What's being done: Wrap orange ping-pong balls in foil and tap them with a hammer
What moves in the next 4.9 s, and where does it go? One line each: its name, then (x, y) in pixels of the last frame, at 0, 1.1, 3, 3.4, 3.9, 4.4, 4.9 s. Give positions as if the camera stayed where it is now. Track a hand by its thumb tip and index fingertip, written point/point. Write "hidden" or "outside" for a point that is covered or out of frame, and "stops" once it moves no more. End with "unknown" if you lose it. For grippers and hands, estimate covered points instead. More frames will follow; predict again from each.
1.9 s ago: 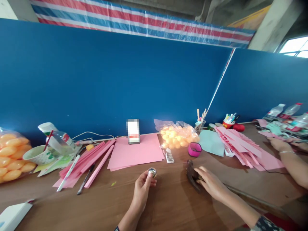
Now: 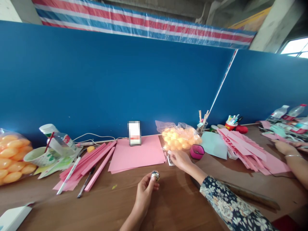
orange ping-pong ball partly covered in silver: (155, 176) (157, 178) (164, 188) (161, 187) (164, 189) (156, 184) (142, 173)
left hand: (155, 176)/(156, 174) (158, 179)/(159, 176) (165, 193)/(162, 181) (163, 191)/(162, 182) (166, 193)/(164, 183) (159, 189)/(154, 176) (145, 174)/(143, 167)
right hand: (173, 156)/(173, 159) (179, 193)/(178, 197) (178, 193)/(177, 197) (181, 194)/(179, 198) (183, 193)/(180, 192) (168, 180)/(165, 178) (155, 166)/(153, 168)

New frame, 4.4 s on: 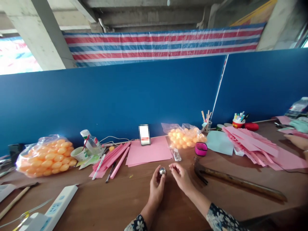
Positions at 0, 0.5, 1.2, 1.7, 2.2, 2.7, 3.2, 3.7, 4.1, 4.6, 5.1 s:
orange ping-pong ball partly covered in silver: (163, 171) (152, 164) (155, 162) (157, 162) stops
left hand: (164, 174)/(161, 166) (154, 164)/(152, 159) (154, 163)/(153, 158) (155, 163)/(155, 157) (155, 161)/(154, 156) (155, 162)/(155, 156) (155, 161)/(156, 156) (155, 161)/(156, 157) (155, 161)/(154, 156) (156, 161)/(155, 156) (154, 160)/(157, 159)
right hand: (172, 168)/(170, 168) (162, 159)/(160, 160) (163, 161)/(162, 161) (162, 161)/(161, 162) (163, 159)/(163, 160) (162, 158)/(162, 159) (161, 159)/(161, 161) (161, 159)/(161, 161) (161, 159)/(161, 161) (161, 159)/(161, 162) (163, 157)/(164, 160)

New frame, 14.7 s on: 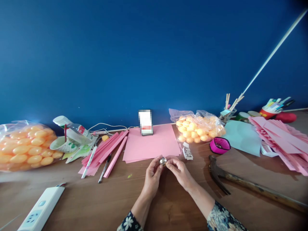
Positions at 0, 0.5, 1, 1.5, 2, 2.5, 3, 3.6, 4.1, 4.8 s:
left hand: (162, 165)/(161, 156) (162, 165)/(162, 157) (163, 166)/(163, 157) (163, 166)/(162, 157) (164, 165)/(162, 156) (161, 164)/(163, 157) (164, 167)/(163, 160) (163, 166)/(163, 160) (165, 168)/(163, 160) (168, 170)/(165, 160)

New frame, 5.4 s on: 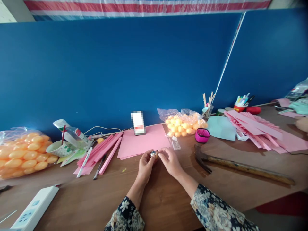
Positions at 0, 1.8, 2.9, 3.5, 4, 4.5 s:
claw hammer with wooden handle: (234, 166) hidden (189, 186) stops
left hand: (155, 155)/(154, 150) (160, 158)/(156, 149) stops

